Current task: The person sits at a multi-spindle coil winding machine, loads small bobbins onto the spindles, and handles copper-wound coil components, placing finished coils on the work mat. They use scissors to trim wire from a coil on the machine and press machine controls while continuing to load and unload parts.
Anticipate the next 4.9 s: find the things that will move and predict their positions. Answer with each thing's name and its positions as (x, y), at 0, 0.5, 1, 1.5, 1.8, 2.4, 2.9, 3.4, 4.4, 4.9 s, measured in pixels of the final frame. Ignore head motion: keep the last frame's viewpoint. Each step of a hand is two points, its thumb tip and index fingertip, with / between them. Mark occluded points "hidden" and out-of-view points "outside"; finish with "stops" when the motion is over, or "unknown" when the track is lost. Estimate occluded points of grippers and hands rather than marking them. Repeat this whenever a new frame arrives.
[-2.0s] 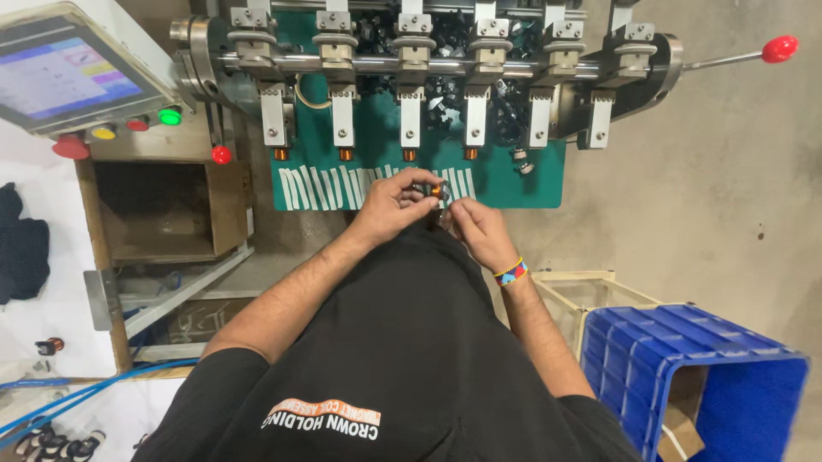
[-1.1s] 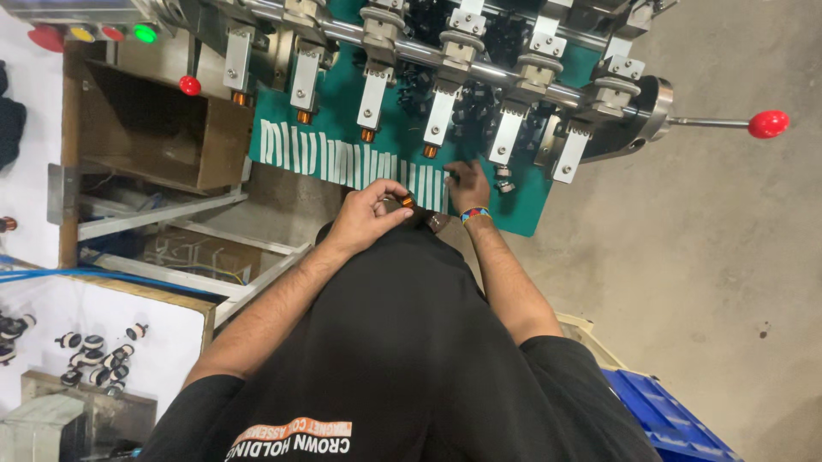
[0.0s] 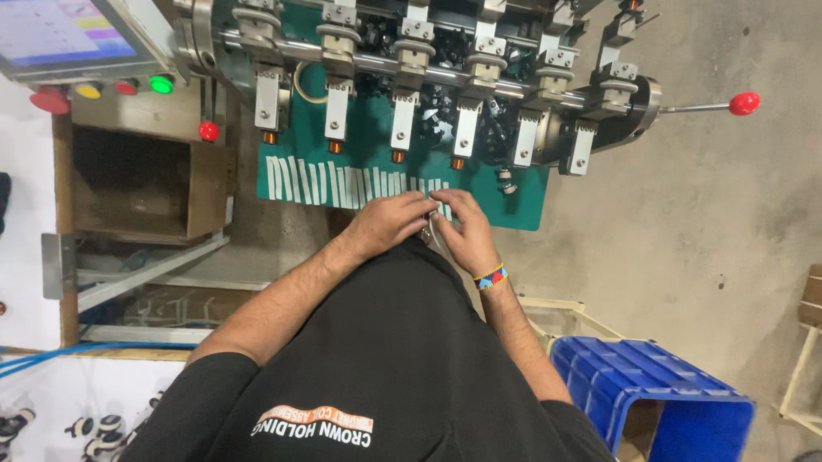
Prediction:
copper-wound coil bobbin: (411, 203) (406, 196) (394, 206) (419, 207) (440, 218) (494, 179) stops
copper-wound coil bobbin: (459, 163) (459, 163) (459, 163) (459, 163) (459, 163) (459, 163) (459, 163) (406, 199) (438, 184) (475, 174)
white tape strip: (433, 228) (410, 210) (390, 207) (425, 209) hidden hidden hidden hidden hidden hidden
left hand: (425, 225)/(437, 202) (399, 205)/(407, 189) (383, 216)/(396, 190) (418, 222)/(429, 175) (449, 215)/(439, 191) (466, 190)/(463, 186) (464, 180)/(463, 187) (381, 215)/(387, 194) (433, 198)/(439, 176) (467, 188)/(467, 165)
right hand: (437, 218)/(435, 196) (420, 228)/(419, 227) (410, 203)/(417, 188) (432, 201)/(433, 196) (447, 225)/(450, 216) (465, 205)/(466, 194) (467, 164)/(465, 156) (425, 195)/(411, 219) (444, 204)/(440, 211) (477, 196)/(469, 213)

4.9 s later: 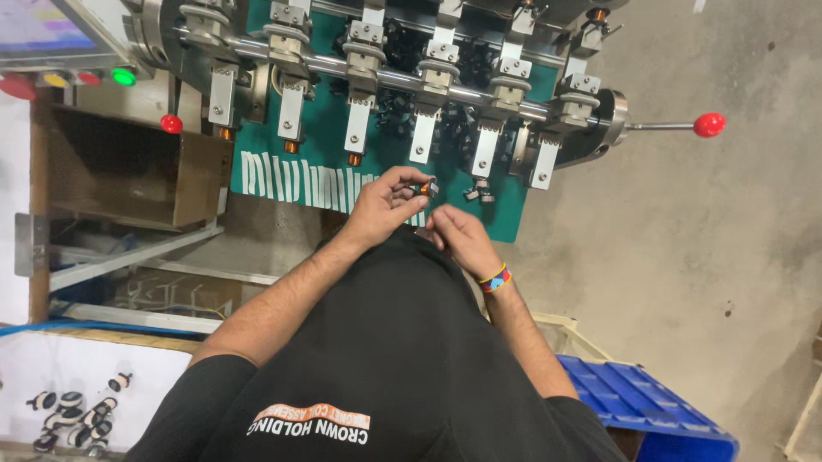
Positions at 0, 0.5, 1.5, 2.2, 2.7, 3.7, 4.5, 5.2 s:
copper-wound coil bobbin: (425, 189) (379, 187) (365, 206) (374, 213) (413, 222) (456, 201) stops
copper-wound coil bobbin: (353, 159) (353, 159) (353, 159) (353, 159) (353, 159) (353, 159) (341, 206) (389, 183)
white tape strip: (418, 200) (418, 200) (381, 237) (387, 214) (420, 218) hidden hidden hidden
left hand: (424, 202)/(426, 179) (383, 195)/(375, 181) (358, 223)/(371, 197) (369, 212)/(385, 207) (412, 234)/(421, 190) (365, 184)/(369, 181) (333, 214)/(347, 195) (387, 192)/(389, 171)
right hand: (438, 210)/(429, 227) (415, 211)/(419, 194) (375, 214)/(382, 200) (388, 207)/(391, 203) (427, 213)/(430, 209) (385, 194)/(386, 176) (372, 202)/(350, 235) (389, 214)/(381, 230)

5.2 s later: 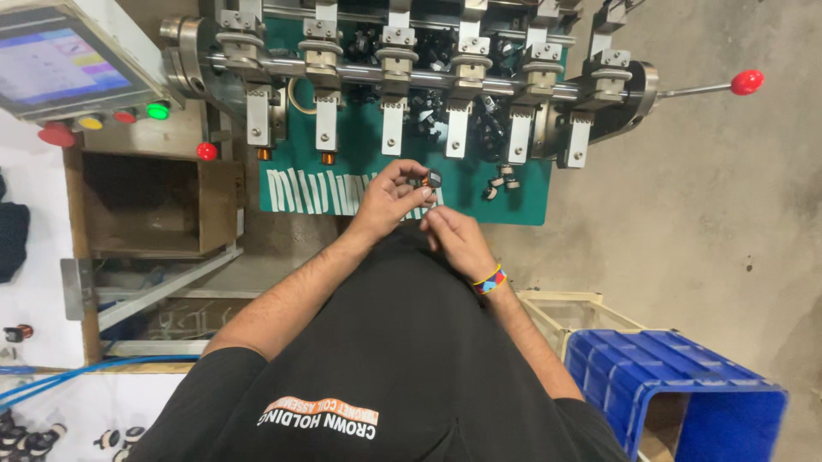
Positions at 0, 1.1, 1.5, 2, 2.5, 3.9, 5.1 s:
copper-wound coil bobbin: (429, 181) (424, 202) (424, 208) (411, 219) (422, 210) (492, 195) (492, 195)
copper-wound coil bobbin: (327, 158) (327, 158) (327, 158) (327, 158) (327, 158) (327, 158) (403, 217)
white tape strip: (439, 196) (428, 231) (425, 213) (407, 221) (424, 211) hidden hidden
left hand: (427, 191)/(426, 170) (424, 216)/(421, 181) (418, 214)/(419, 189) (396, 215)/(412, 214) (417, 224)/(427, 176) (369, 188)/(372, 186) (397, 225)/(405, 203)
right hand: (430, 211)/(424, 228) (438, 222)/(435, 207) (428, 226)/(429, 217) (426, 222)/(421, 211) (433, 206)/(432, 197) (383, 204)/(382, 187) (421, 213)/(423, 213)

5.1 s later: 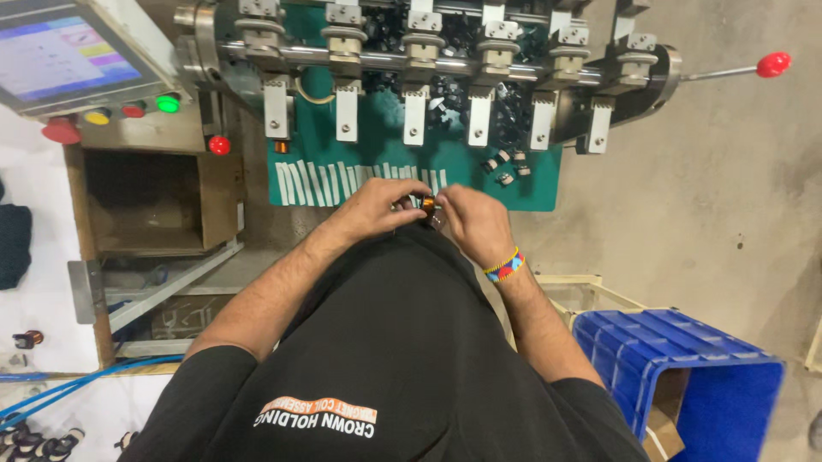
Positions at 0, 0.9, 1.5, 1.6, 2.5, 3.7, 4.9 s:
copper-wound coil bobbin: (428, 204) (419, 190) (427, 187) (431, 191) (424, 194) (478, 189) (485, 176)
copper-wound coil bobbin: (280, 146) (280, 146) (280, 146) (280, 146) (280, 146) (280, 146) (294, 183)
white tape strip: (443, 178) (443, 178) (433, 218) (438, 216) (419, 198) hidden hidden
left hand: (419, 212)/(425, 190) (419, 201)/(406, 186) (428, 205)/(425, 169) (429, 207)/(432, 172) (409, 194)/(421, 194) (426, 183)/(409, 165) (294, 203)/(291, 182)
right hand: (443, 199)/(444, 199) (447, 182)/(448, 163) (438, 203)/(436, 190) (434, 193)/(435, 178) (436, 196)/(438, 187) (473, 185)/(473, 180) (312, 166)/(317, 203)

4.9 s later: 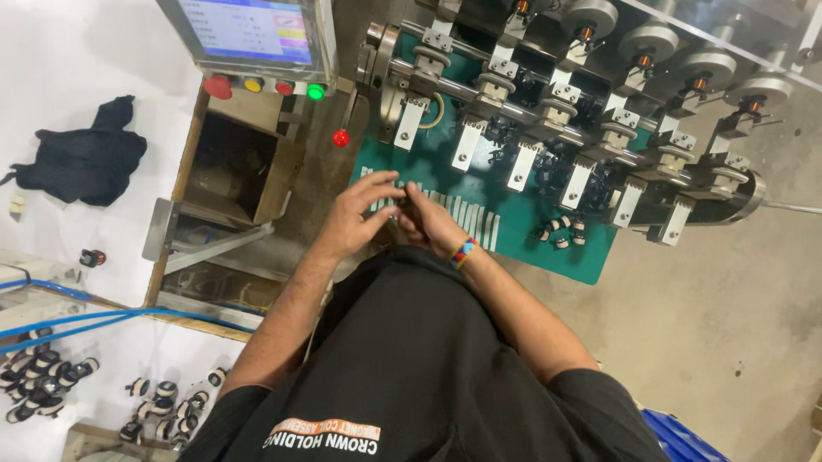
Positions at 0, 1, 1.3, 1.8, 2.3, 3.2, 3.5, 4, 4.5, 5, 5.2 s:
copper-wound coil bobbin: (402, 193) (546, 224) (540, 225) (491, 251) (487, 234) (498, 233) (512, 239) (556, 258) (551, 274) hidden hidden
white tape strip: (495, 232) (495, 232) (495, 232) (495, 232) (488, 253) (485, 242) (488, 240) (534, 256) hidden hidden hidden
left hand: (392, 210)/(397, 191) (527, 231)/(529, 214) (522, 230)/(516, 218) (479, 259)/(470, 240) (477, 247)/(478, 218) (477, 237)/(483, 227) (486, 238)/(497, 232) (532, 266)/(552, 223) (534, 269)/(522, 236) (533, 201)/(547, 158) (535, 186)/(536, 147)
right hand: (412, 182)/(403, 216) (532, 247)/(519, 257) (501, 261)/(494, 266) (496, 212)/(497, 206) (494, 253)/(495, 251) (501, 253)/(503, 249) (516, 241)/(518, 236) (546, 250)/(547, 246) (537, 267)/(541, 265) (549, 273)/(554, 273) (537, 315)/(533, 317)

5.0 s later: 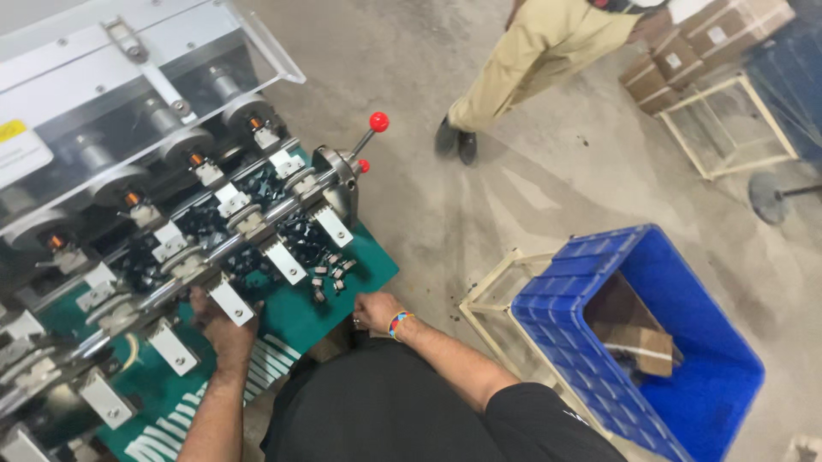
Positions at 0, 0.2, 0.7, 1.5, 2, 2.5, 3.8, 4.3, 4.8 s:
handful of black plastic bobbins: hidden hidden (217, 294) (222, 306) (225, 335) (261, 375) (281, 353) (313, 325) (333, 320)
left hand: (265, 297)/(221, 272) (255, 284)/(214, 266) (243, 295)/(231, 280) (246, 306)/(235, 284) (217, 304)/(233, 299) (257, 347)/(280, 341) (279, 323)/(298, 325) (306, 296)/(323, 296) (321, 294)/(338, 292)
right hand: (349, 312)/(354, 305) (388, 337)/(392, 337) (396, 359)/(399, 357) (386, 367)/(388, 364) (379, 366)/(381, 363) (279, 355)/(280, 341) (296, 323)/(300, 304) (324, 306)/(317, 284) (338, 288)/(328, 287)

